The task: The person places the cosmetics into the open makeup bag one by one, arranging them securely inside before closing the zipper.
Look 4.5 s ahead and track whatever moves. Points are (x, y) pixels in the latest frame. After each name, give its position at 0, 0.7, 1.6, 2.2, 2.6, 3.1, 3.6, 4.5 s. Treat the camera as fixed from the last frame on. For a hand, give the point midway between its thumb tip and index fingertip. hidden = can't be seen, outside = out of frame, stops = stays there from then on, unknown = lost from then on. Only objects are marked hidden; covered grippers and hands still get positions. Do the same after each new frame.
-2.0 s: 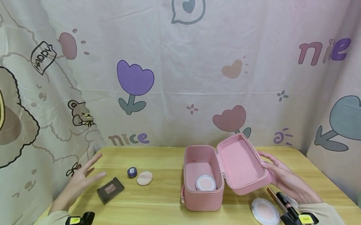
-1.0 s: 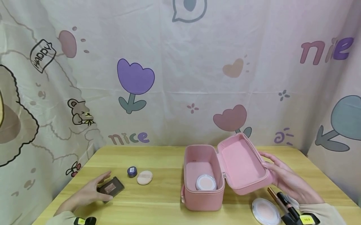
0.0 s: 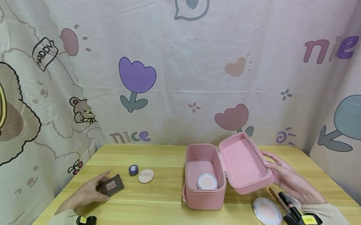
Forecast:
dark brown eyeshadow palette: (112, 186) (108, 175) (115, 163) (129, 161) (133, 162) (137, 164) (138, 166) (146, 169)
left hand: (103, 187) (101, 177) (107, 162) (121, 162) (126, 164) (130, 166) (132, 168) (139, 172)

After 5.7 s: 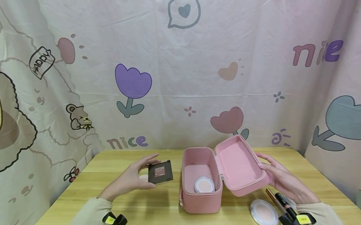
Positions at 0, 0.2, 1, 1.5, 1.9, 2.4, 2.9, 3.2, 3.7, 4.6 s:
dark brown eyeshadow palette: (160, 172) (165, 172) (179, 173) (182, 169) (187, 169) (194, 170) (200, 170) (203, 170) (205, 169) (207, 168)
left hand: (153, 171) (158, 172) (174, 172) (174, 164) (177, 164) (187, 166) (194, 167) (197, 167) (200, 168) (201, 166)

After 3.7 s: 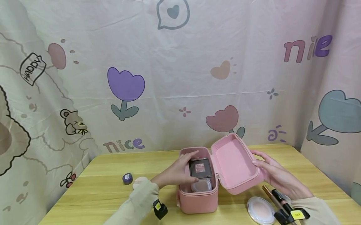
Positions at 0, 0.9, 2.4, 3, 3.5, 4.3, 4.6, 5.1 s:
dark brown eyeshadow palette: (200, 169) (202, 168) (197, 182) stops
left hand: (195, 168) (197, 166) (192, 158) (193, 167) (189, 165) (172, 161) (165, 164) (148, 162)

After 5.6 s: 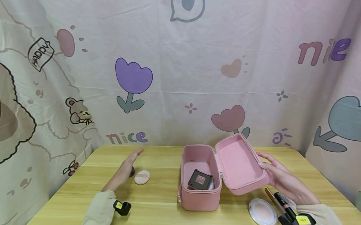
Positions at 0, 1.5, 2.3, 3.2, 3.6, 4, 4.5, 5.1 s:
round beige powder puff: (142, 178) (142, 177) (146, 169) (152, 164) (155, 165) (155, 165) (158, 164) (171, 165)
left hand: (135, 152) (139, 178) (141, 169) (146, 165) (149, 165) (149, 165) (152, 165) (167, 166)

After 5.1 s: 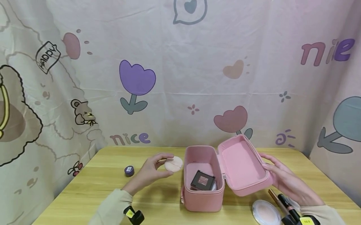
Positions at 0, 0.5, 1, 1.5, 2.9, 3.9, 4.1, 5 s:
round beige powder puff: (174, 164) (182, 164) (192, 164) (201, 163) (207, 164) hidden hidden hidden
left hand: (169, 166) (178, 166) (189, 166) (198, 166) (204, 166) (199, 162) (197, 160) (178, 150)

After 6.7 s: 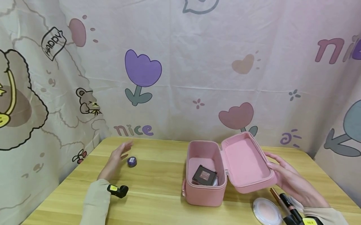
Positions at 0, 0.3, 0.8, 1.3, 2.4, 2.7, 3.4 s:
small purple cosmetic jar: (132, 162) (132, 162) (132, 161) (132, 161) (133, 159) (134, 158) (145, 154)
left hand: (122, 143) (120, 146) (128, 158) (126, 161) (127, 159) (129, 158) (140, 153)

